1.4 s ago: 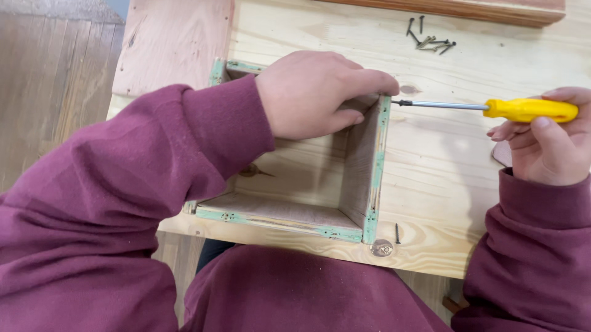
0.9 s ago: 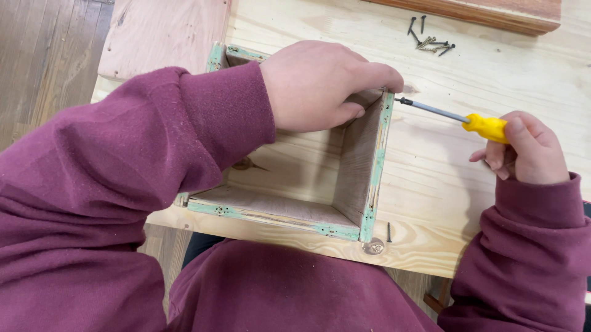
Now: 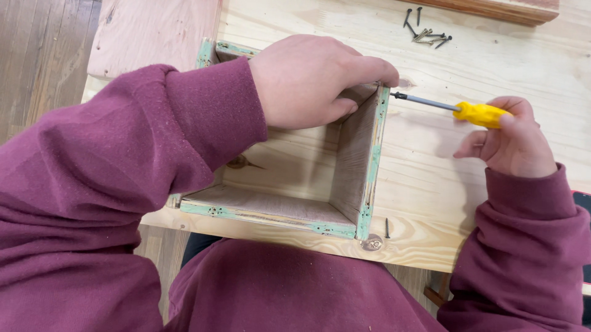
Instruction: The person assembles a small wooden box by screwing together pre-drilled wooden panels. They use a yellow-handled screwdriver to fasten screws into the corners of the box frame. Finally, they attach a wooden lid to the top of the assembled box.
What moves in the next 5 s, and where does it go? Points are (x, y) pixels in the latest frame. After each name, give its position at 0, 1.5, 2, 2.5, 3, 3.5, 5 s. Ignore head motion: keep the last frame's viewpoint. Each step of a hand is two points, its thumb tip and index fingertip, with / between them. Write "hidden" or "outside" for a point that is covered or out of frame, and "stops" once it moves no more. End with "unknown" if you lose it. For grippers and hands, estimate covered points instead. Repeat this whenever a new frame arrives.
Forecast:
yellow-handled screwdriver: (466, 112) (481, 109) (481, 107) (479, 107) (482, 115) (485, 110) (473, 111)
left hand: (344, 101)/(391, 81) (338, 96)/(392, 80) stops
right hand: (499, 120)/(494, 109) (525, 108)/(519, 108) (537, 101)/(526, 102) (518, 115)/(529, 93) (545, 109)/(517, 117) (545, 111)/(519, 114) (509, 121)/(516, 105)

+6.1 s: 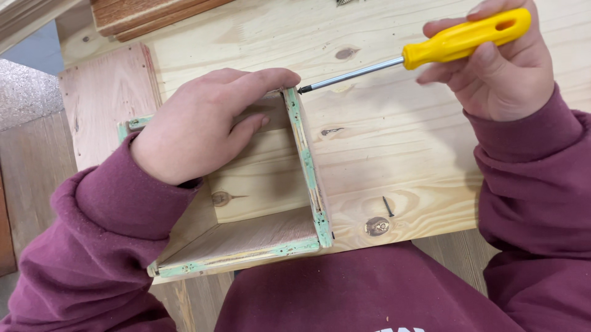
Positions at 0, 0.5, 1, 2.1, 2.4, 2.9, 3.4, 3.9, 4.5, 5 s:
yellow-handled screwdriver: (423, 54) (423, 56) (546, 126) (454, 201) (435, 206) (432, 217) (421, 215) (414, 217) (413, 217) (480, 213)
wooden box frame: (231, 181) (231, 182) (226, 178) (227, 174) (228, 174) (228, 175) (227, 166) stops
dark screw: (388, 207) (388, 207) (388, 207) (372, 188) (341, 211) (340, 220) (343, 219) (348, 219) (346, 217) (345, 214)
left hand: (255, 119)/(291, 80) (257, 119)/(294, 79) (251, 118)/(287, 78) (254, 116)/(284, 84) (251, 116)/(283, 84) (249, 117)/(284, 82) (257, 108)/(255, 95) (260, 106)/(235, 106) (260, 105)/(236, 107) unknown
right hand: (480, 50)/(480, 18) (469, 43)/(482, 17) (536, 144)/(557, 141) (381, 195)/(393, 189) (357, 210)/(364, 209) (359, 220)/(371, 222) (354, 216)/(364, 219) (357, 223)/(357, 219) (352, 223)/(348, 215) (476, 189)/(448, 194)

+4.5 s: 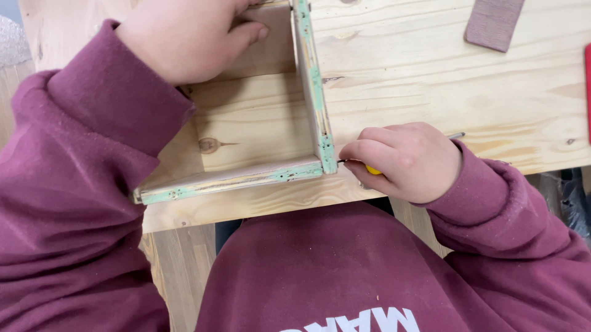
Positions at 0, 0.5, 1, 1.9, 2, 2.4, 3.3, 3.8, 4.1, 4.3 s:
yellow-handled screwdriver: (414, 153) (483, 143) (442, 130) (432, 136) (434, 140) (434, 147) (436, 142) (434, 140) (442, 138) (447, 135)
wooden box frame: (223, 96) (221, 95) (218, 95) (215, 96) (212, 96) (214, 101) (229, 99) (221, 101) (210, 106) (207, 107)
dark screw: (342, 161) (340, 160) (339, 158) (331, 164) (328, 164) (328, 167) (330, 161) (330, 162) (340, 160) (347, 158)
right hand: (350, 161)/(347, 153) (482, 116)/(450, 129) (518, 92)/(521, 89) (495, 115)/(500, 92) (493, 125)/(495, 103) (502, 135)/(485, 121) (507, 128)/(483, 114) (496, 127)/(482, 111) (524, 129)/(491, 105) (514, 126)/(495, 107)

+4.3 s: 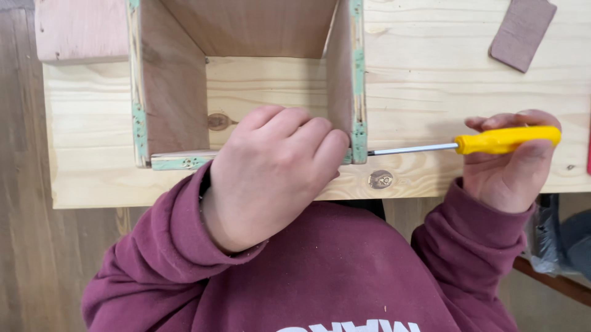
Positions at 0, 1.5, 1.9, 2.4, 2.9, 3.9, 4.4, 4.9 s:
yellow-handled screwdriver: (470, 144) (446, 143) (448, 143) (434, 147) (433, 146) (429, 145) (416, 149) (525, 155)
wooden box frame: (249, 72) (254, 61) (261, 63) (275, 62) (270, 62) stops
dark screw: (368, 153) hidden (356, 156) (348, 150) (345, 158) (349, 154) (343, 154) (374, 145)
left hand: (316, 126)/(316, 160) (354, 134)/(368, 120) (370, 149)/(367, 123) (374, 148)/(370, 123) (364, 140)/(368, 123) (366, 138)/(365, 123) stops
right hand: (544, 142)/(522, 122) (366, 145)/(359, 142) (365, 154)/(358, 142) (366, 159)/(364, 152) (366, 165)/(358, 155) (353, 157)/(361, 157) (350, 158)/(355, 159) outside

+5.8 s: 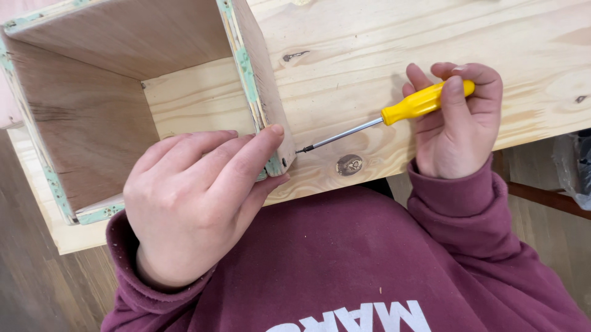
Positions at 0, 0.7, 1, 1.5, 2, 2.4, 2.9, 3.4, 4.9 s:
yellow-handled screwdriver: (396, 113) (396, 118) (394, 122) (394, 121) (393, 134) (388, 130) (394, 131) (392, 125) (403, 120)
wooden box frame: (140, 100) (141, 98) (140, 98) (137, 98) (143, 113) (150, 124) (148, 126) (146, 125) (126, 157)
dark screw: (301, 150) (298, 147) (299, 145) (296, 144) (288, 155) hidden hidden hidden hidden
left hand: (282, 157)/(271, 133) (275, 157)/(272, 137) (282, 163)/(271, 139) (280, 163)/(272, 139) (272, 175)/(269, 150) (266, 180)/(262, 156) (270, 195)/(259, 153) (272, 190)/(259, 154) (144, 115)/(72, 18)
right hand: (454, 79)/(461, 75) (442, 96)/(462, 77) (434, 112)/(468, 81) (431, 116)/(470, 77) (426, 121)/(458, 88) (424, 123)/(454, 87) (432, 120)/(448, 101) (432, 121)/(447, 94) (436, 112)/(453, 80)

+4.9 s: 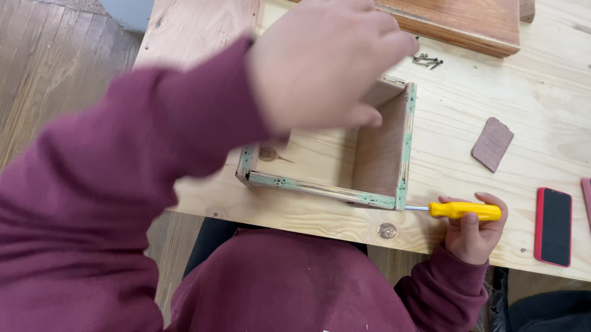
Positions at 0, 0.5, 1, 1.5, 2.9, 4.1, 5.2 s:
yellow-handled screwdriver: (440, 210) (469, 209) (567, 172) (438, 60) (433, 71) (473, 100) (460, 89)
wooden box frame: (330, 140) (328, 131) (306, 138) (315, 133) (343, 92) (334, 105) (338, 99)
dark screw: hidden hidden hidden hidden hidden (447, 92) (427, 87)
left hand: (375, 125)/(398, 68) (401, 87)/(387, 78) (374, 92)/(369, 92) (403, 94)/(377, 95) (392, 127)/(406, 116) (371, 135)/(385, 130) (396, 125)/(402, 127)
right hand: (471, 213)/(480, 199) (511, 215)/(504, 203) (579, 152)/outside (433, 62)/(440, 61) (428, 76)/(437, 72) (453, 99)/(458, 92) (430, 91)/(439, 81)

